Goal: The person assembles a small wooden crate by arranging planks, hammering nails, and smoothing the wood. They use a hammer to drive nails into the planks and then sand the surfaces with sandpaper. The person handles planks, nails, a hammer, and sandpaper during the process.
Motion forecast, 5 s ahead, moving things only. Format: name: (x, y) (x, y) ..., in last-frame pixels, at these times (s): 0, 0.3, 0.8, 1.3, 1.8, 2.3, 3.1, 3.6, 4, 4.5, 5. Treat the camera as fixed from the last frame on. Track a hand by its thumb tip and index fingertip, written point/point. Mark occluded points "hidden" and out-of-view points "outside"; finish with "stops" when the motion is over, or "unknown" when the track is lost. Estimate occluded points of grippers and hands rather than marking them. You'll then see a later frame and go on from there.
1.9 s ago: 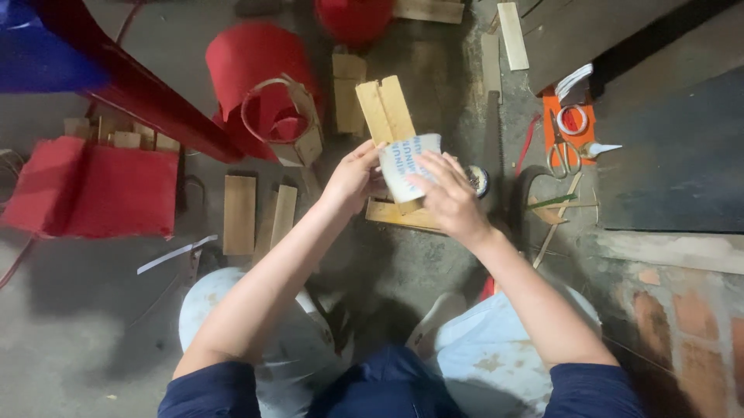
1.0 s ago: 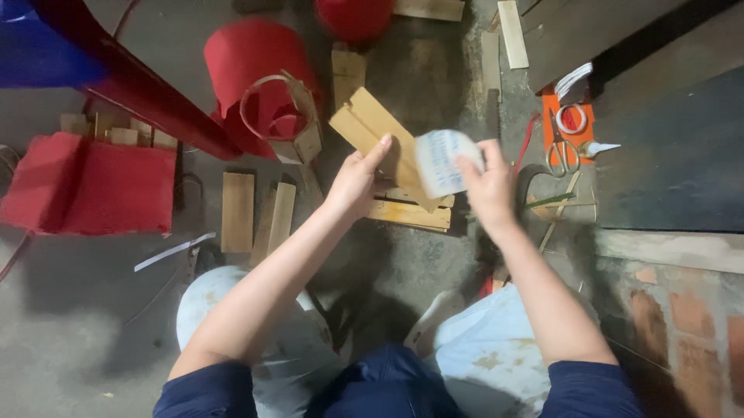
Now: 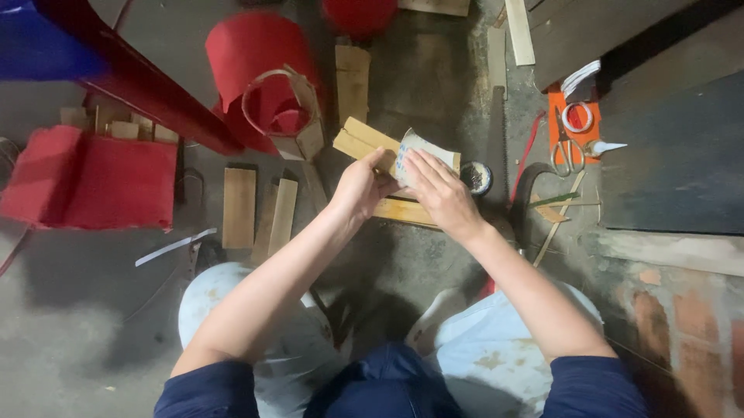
grooved wooden plank: (388, 160) (349, 112) (383, 140) (408, 197) (390, 171) (407, 196) (413, 191) (408, 193) (415, 192) (407, 182) (397, 159)
sandpaper sheet with printed backing: (423, 160) (415, 184) (427, 182) (445, 138) (508, 134) (457, 132) (473, 131) (426, 174) (454, 141) (457, 137) (410, 181)
left hand: (384, 145)/(390, 154) (334, 104)/(330, 111) (386, 133)/(376, 123) (419, 171)/(421, 169) (393, 142)/(408, 161) (419, 156)/(433, 183) (419, 156)/(432, 183) (416, 153)/(415, 173) (423, 157)/(440, 187) (409, 146)/(425, 173) (393, 128)/(410, 153)
right hand: (406, 190)/(403, 161) (421, 194)/(412, 186) (435, 180)/(429, 194) (448, 170)/(440, 153) (525, 146)/(513, 160) (441, 158)/(444, 141) (468, 151)/(455, 139) (422, 202)/(413, 192) (455, 163)/(443, 147) (465, 164)/(458, 148) (431, 206)/(425, 193)

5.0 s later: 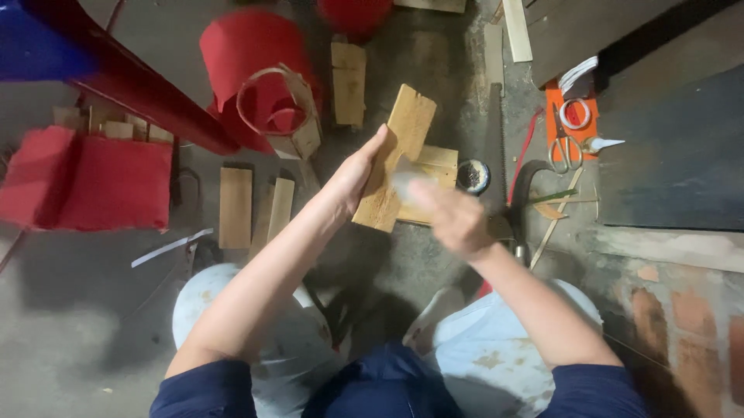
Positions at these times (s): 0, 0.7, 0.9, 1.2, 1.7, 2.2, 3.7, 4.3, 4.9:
grooved wooden plank: (395, 158) (387, 145) (402, 156) (384, 127) (372, 150) (363, 147) (398, 145) (404, 157) (411, 180)
sandpaper sheet with printed backing: (408, 180) (417, 192) (451, 124) (388, 204) (397, 203) (453, 149) (426, 160) (423, 165) (462, 127)
left hand: (391, 127)/(408, 151) (375, 110)/(391, 131) (403, 117)/(414, 139) (368, 96)/(365, 126) (349, 120)/(357, 136) (334, 117)/(362, 131) (385, 137)/(379, 122) (387, 141)/(385, 134) (414, 149)/(427, 172)
right hand: (429, 205)/(423, 192) (434, 206)/(423, 195) (458, 156)/(449, 140) (397, 225)/(377, 216) (402, 229)/(380, 220) (450, 173)/(444, 161) (422, 183)/(424, 179) (423, 189)/(428, 197) (465, 149)/(461, 149)

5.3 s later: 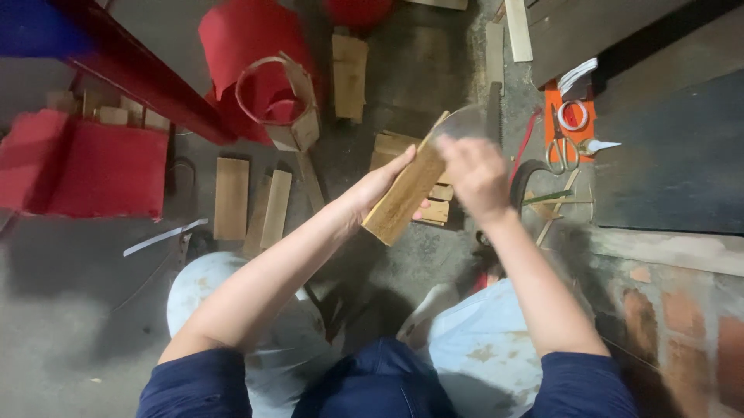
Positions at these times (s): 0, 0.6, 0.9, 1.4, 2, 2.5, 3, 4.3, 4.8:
grooved wooden plank: (410, 180) (408, 173) (413, 180) (414, 174) (414, 173) (408, 160) (386, 146) (387, 138) (401, 172)
sandpaper sheet with printed backing: (459, 130) (419, 171) (458, 129) (467, 127) (457, 141) (427, 153) (421, 149) (435, 141) (469, 131)
left hand: (416, 151)/(431, 177) (407, 148)/(420, 167) (418, 149)/(431, 172) (409, 144)/(426, 170) (414, 146)/(429, 169) (398, 126)/(407, 144) (398, 125)/(405, 139) (367, 106)/(408, 129) (396, 151)/(399, 151)
right hand: (447, 148)/(443, 141) (414, 188)/(403, 174) (460, 150)/(450, 133) (485, 151)/(463, 130) (460, 159)/(449, 144) (436, 173)/(416, 156) (442, 178)/(420, 163) (459, 157)/(445, 146) (482, 151)/(471, 136)

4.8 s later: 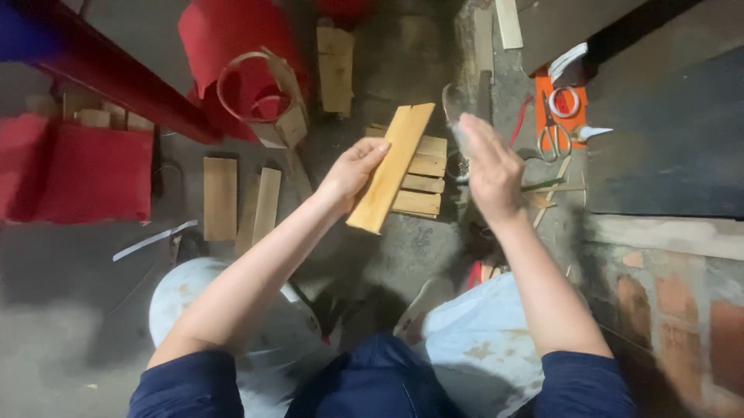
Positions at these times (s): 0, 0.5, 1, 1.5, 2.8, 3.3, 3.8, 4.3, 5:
grooved wooden plank: (391, 167) (380, 161) (396, 171) (392, 176) (401, 170) (401, 168) (397, 153) (395, 164) (362, 143)
sandpaper sheet with printed backing: (457, 123) (418, 159) (395, 175) (426, 142) (485, 100) (454, 106) (453, 124) (465, 95) (422, 141)
left hand: (385, 146)/(388, 145) (384, 142)/(392, 157) (393, 155)/(405, 155) (397, 154)/(409, 157) (395, 148)/(415, 170) (400, 151)/(414, 167) (393, 148)/(407, 141) (393, 157)/(405, 149) (356, 130)/(361, 128)
right hand: (470, 144)/(458, 128) (423, 180)/(406, 165) (399, 192)/(380, 188) (441, 161)/(424, 142) (493, 123)/(489, 96) (466, 136)/(458, 118) (457, 137)/(461, 144) (475, 124)/(460, 130) (449, 162)/(425, 143)

